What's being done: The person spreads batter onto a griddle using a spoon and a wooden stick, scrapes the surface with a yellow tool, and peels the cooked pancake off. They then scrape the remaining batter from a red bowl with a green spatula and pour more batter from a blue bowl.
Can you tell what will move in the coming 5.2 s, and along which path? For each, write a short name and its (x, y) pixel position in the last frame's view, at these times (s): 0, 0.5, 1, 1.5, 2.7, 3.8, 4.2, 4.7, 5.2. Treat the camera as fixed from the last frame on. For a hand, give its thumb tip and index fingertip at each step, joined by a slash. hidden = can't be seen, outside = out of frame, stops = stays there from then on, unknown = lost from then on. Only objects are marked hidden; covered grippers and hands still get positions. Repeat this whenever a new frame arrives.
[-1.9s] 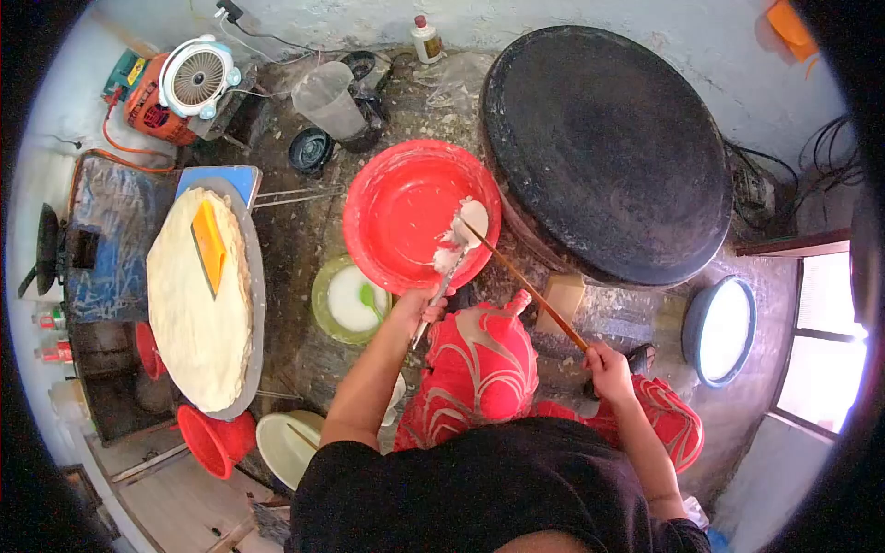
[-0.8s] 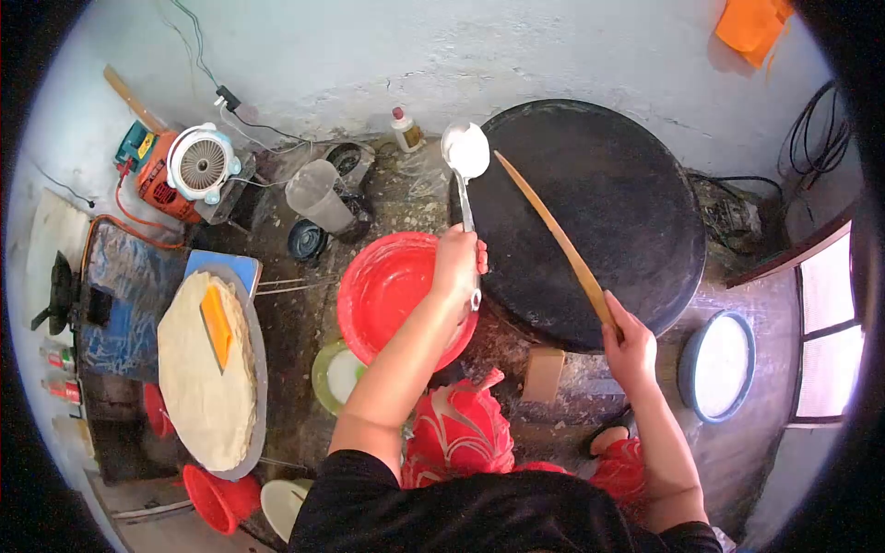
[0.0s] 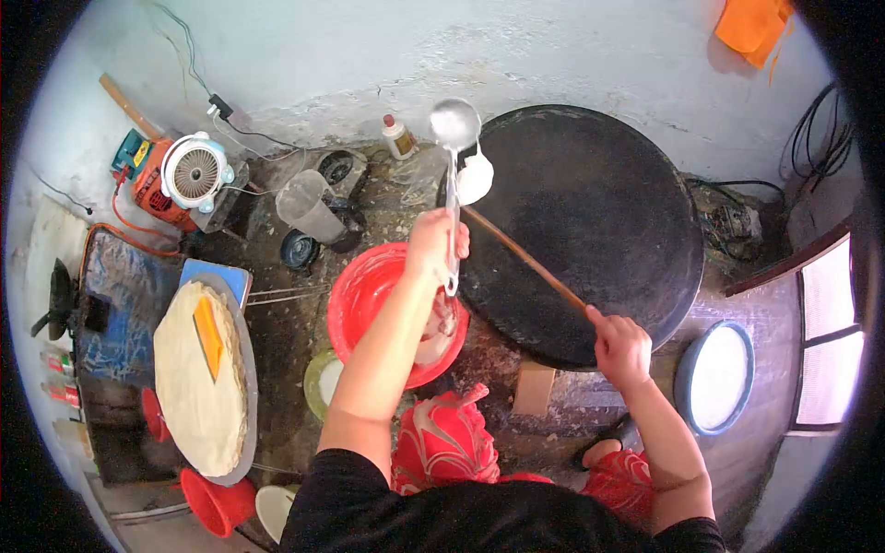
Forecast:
metal ladle: (452, 191) (426, 220) (390, 325) (397, 325) (395, 329) (392, 327) (392, 326) (388, 326) (344, 331)
long wooden spreading stick: (539, 270) (533, 206) (528, 209) (522, 207) (585, 182) (609, 192) (590, 198) (644, 180) (688, 207)
left hand: (454, 212)/(462, 217) (410, 254)/(441, 244) (379, 346)/(402, 339) (386, 350)/(407, 342) (385, 351)/(403, 344) (381, 349)/(399, 342) (380, 348)/(398, 341) (376, 348)/(394, 344) (334, 354)/(351, 344)
right hand: (604, 332)/(595, 305) (579, 252)/(565, 222) (565, 256)/(559, 231) (569, 262)/(562, 239) (596, 232)/(601, 212) (609, 248)/(624, 220) (596, 271)/(607, 234) (637, 229)/(648, 212) (690, 248)/(693, 230)

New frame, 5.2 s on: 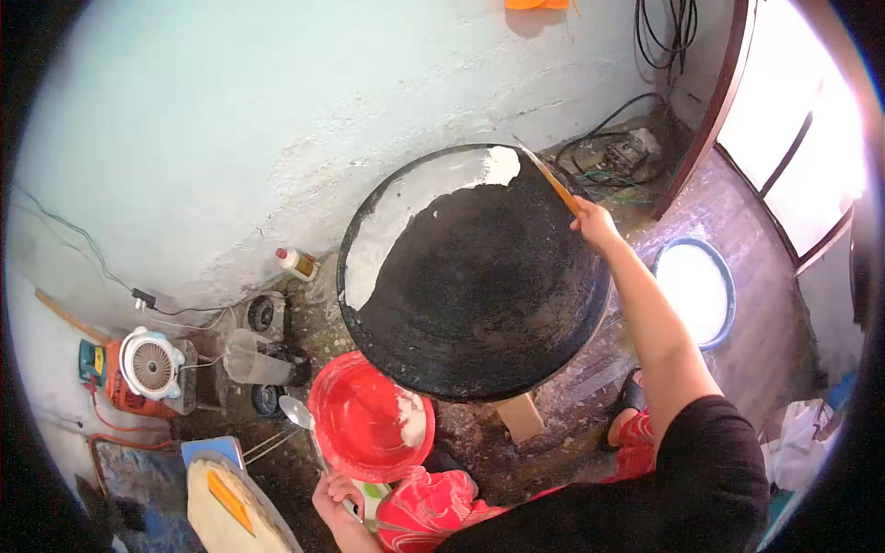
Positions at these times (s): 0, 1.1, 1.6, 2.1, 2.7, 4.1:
metal ladle: (319, 453) (337, 448) (334, 453) (333, 458) (330, 465) (318, 490)
long wooden spreading stick: (556, 184) (499, 240) (517, 235) (449, 288) (442, 315) (406, 416)
left hand: (322, 474)/(330, 461) (341, 476)/(358, 461) (340, 481)/(356, 467) (344, 486)/(356, 471) (338, 490)/(353, 476) (327, 512)/(341, 500)
right hand: (579, 218)/(574, 200) (530, 263)/(524, 255) (543, 271)/(537, 263) (485, 299)/(477, 289) (482, 329)/(474, 319) (417, 456)/(421, 420)

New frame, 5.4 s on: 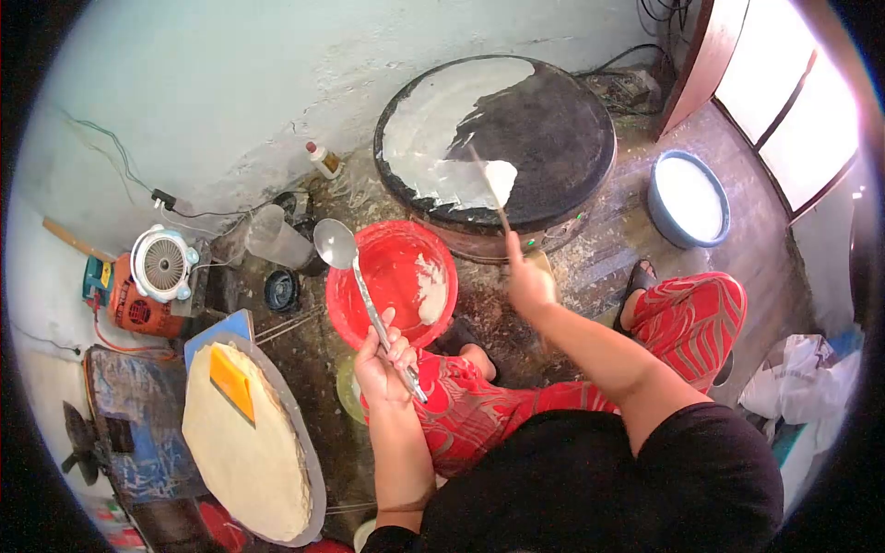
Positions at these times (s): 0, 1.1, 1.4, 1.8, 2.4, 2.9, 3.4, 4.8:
metal ladle: (366, 299) (399, 272) (411, 262) (416, 250) (416, 233) (415, 220) (415, 219) (398, 259)
long wooden spreading stick: (499, 210) (583, 207) (593, 161) (602, 125) (602, 130) (603, 92) (585, 89) (553, 106)
left hand: (365, 327)/(387, 311) (397, 299)/(420, 285) (409, 287)/(429, 274) (413, 274)/(433, 261) (414, 255)/(433, 241) (413, 246)/(433, 232) (413, 246)/(433, 237) (400, 284)/(418, 271)
right hand: (521, 282)/(520, 236) (616, 235)/(603, 211) (620, 200)/(611, 184) (631, 160)/(620, 139) (640, 143)/(623, 134) (633, 112)/(616, 98) (602, 104)/(592, 102) (579, 124)/(572, 124)

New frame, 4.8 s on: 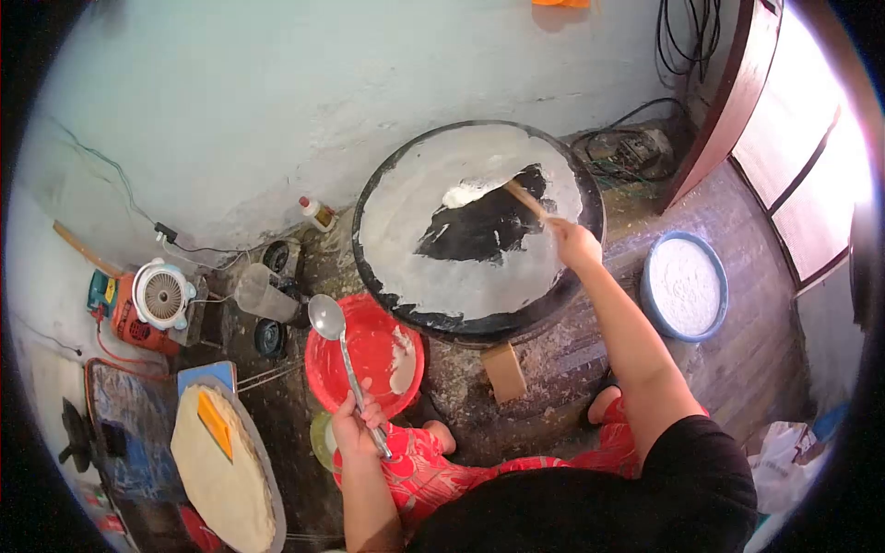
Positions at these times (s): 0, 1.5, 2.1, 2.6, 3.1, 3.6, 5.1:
long wooden spreading stick: (532, 205) (467, 286) (547, 217) (561, 209) (593, 215) (544, 248) (546, 265)
right hand: (558, 229)/(552, 224) (512, 323)/(497, 302) (570, 261)/(565, 242) (580, 247)/(580, 233) (602, 245)/(593, 237) (566, 274)/(560, 264) (574, 317)/(568, 291)

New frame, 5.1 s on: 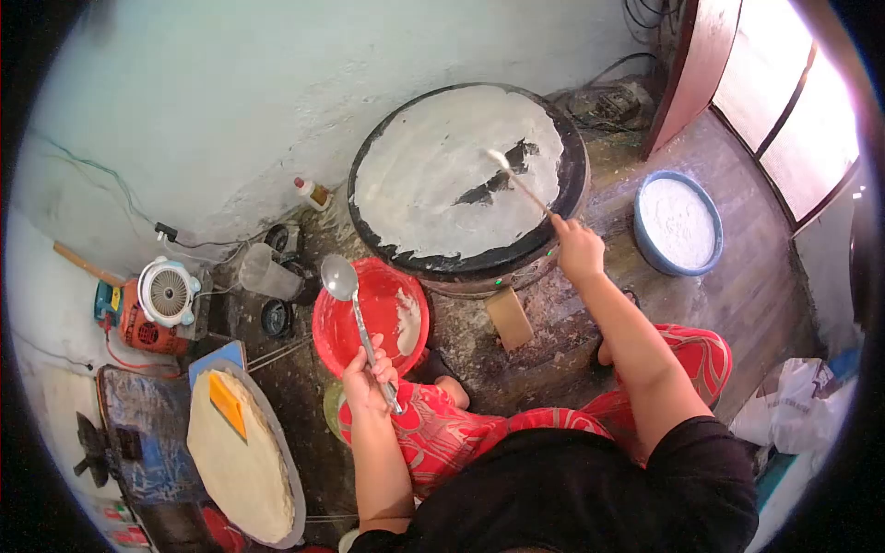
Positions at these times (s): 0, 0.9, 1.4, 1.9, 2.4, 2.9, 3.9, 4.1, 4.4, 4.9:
metal ladle: (361, 326) (359, 325) (364, 321) (376, 312) (421, 280) (440, 260) (351, 350) (371, 356) (379, 358) (384, 356)
long wooden spreading stick: (532, 196) (570, 194) (541, 218) (559, 222) (507, 256) (483, 268) (541, 264) (546, 255) (539, 238) (488, 297)
left hand: (358, 346)/(376, 337) (361, 341)/(380, 332) (363, 343)/(382, 334) (374, 347)/(390, 340) (423, 310)/(430, 315) (451, 281)/(455, 283) (339, 364)/(356, 362) (361, 366)/(374, 368) (368, 366)/(378, 366) unknown
right hand: (566, 243)/(557, 219) (596, 214)/(590, 206) (579, 245)/(573, 234) (573, 262)/(567, 251) (530, 279)/(524, 271) (504, 290)/(496, 285) (558, 301)/(554, 261) (560, 286)/(557, 253) (552, 262)/(547, 245) (532, 314)/(521, 300)

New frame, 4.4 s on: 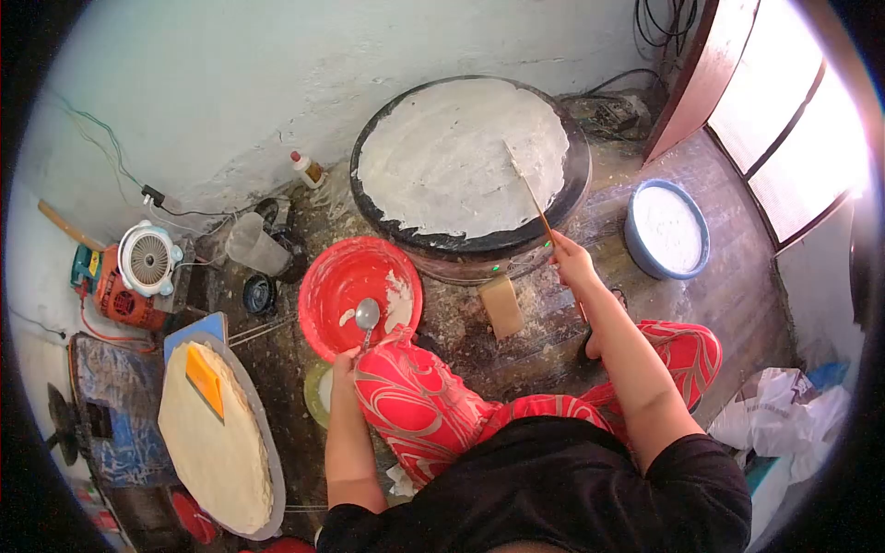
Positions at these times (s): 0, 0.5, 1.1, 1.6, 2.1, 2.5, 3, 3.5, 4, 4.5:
long wooden spreading stick: (545, 224) (494, 277) (511, 214) (486, 170) (486, 163) (396, 239) (329, 350) (335, 373) (342, 376) (342, 370)
green plastic spatula: hidden hidden (346, 386) (346, 386) (346, 386) (346, 386) (335, 399) (299, 411) (318, 418) (316, 409)
right hand: (556, 248)/(552, 232) (538, 295)/(527, 282) (538, 275)/(538, 248) (502, 193)/(494, 179) (499, 189)/(492, 183) (446, 261)/(436, 249) (354, 336)/(345, 333) (355, 358)/(357, 355) (363, 359)/(358, 357) (365, 353)/(357, 357)

